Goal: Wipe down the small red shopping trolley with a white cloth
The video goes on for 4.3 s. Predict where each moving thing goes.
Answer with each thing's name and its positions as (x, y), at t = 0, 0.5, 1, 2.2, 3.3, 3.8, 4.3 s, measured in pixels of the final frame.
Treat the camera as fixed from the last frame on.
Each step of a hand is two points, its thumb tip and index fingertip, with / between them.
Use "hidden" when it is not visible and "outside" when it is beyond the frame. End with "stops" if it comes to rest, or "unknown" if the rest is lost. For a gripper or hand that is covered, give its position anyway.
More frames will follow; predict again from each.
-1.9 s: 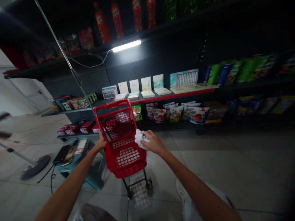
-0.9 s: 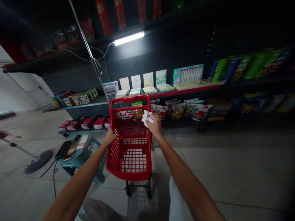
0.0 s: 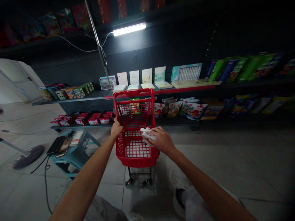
white cloth: (147, 136) (145, 108) (132, 110) (132, 124) (139, 118) (141, 116) (139, 113)
right hand: (148, 137)/(147, 134) (147, 109)/(148, 105) (133, 113)/(134, 108) (130, 119)/(131, 116) (138, 117)/(140, 116) (139, 116)/(140, 115) (140, 112)/(140, 110)

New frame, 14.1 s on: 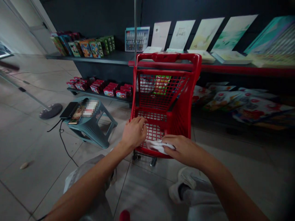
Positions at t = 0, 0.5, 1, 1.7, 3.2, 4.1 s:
small red shopping trolley: (160, 110) (161, 108) (160, 105) (159, 105) (169, 109) (185, 111)
white cloth: (159, 146) (148, 137) (148, 136) (154, 134) (179, 116) hidden
left hand: (144, 125)/(148, 123) (144, 120)/(148, 120) (150, 123)/(151, 124) (141, 126)/(143, 127) (137, 132)/(141, 130) (148, 141)/(148, 127)
right hand: (163, 146)/(163, 150) (148, 134)/(147, 137) (152, 135)/(148, 137) (162, 139)/(155, 135) (189, 120)/(180, 115) (146, 131)/(146, 130)

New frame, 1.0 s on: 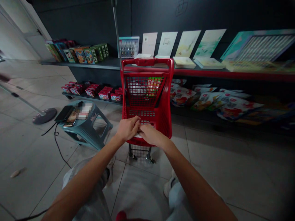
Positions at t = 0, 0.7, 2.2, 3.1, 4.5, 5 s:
small red shopping trolley: (147, 106) (146, 105) (155, 109) (168, 110) (163, 106) (161, 105)
white cloth: (138, 134) (143, 131) (163, 114) hidden (173, 115) (147, 122)
left hand: (139, 121)/(141, 122) (131, 124)/(133, 125) (128, 130)/(132, 129) (138, 137)/(136, 125) (145, 123)/(140, 129) (147, 122)/(140, 128)
right hand: (141, 132)/(138, 134) (149, 135)/(144, 132) (171, 117)/(164, 113) (135, 129)/(136, 128) (170, 122)/(179, 110) (150, 125)/(150, 123)

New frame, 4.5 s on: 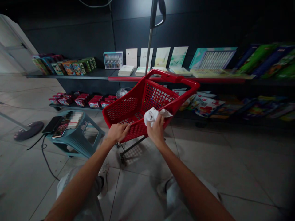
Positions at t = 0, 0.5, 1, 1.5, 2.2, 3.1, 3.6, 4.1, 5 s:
white cloth: (153, 116) (132, 124) (134, 135) (130, 137) (124, 140) (123, 142) (123, 144) (139, 133) (140, 135)
right hand: (151, 122)/(156, 111) (134, 126)/(135, 125) (136, 137)/(135, 133) unknown

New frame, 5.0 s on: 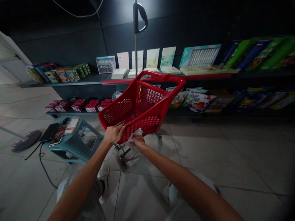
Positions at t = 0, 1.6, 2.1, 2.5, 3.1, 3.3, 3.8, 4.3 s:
white cloth: (136, 135) (175, 105) (153, 109) (144, 110) (157, 110) (150, 112) (144, 114) (148, 121)
left hand: (124, 127)/(121, 134) (124, 131)/(118, 135) (119, 128)/(115, 135) (117, 127)/(113, 134) (120, 121)/(120, 125) (124, 120)/(120, 125) (124, 120)/(120, 123) (121, 122)/(118, 125)
right hand: (132, 136)/(132, 135) (170, 109)/(173, 104) (148, 121)/(148, 109) (147, 121)/(142, 112) (159, 115)/(159, 112) (149, 116)/(150, 114) (148, 116)/(146, 114) (155, 120)/(154, 115)

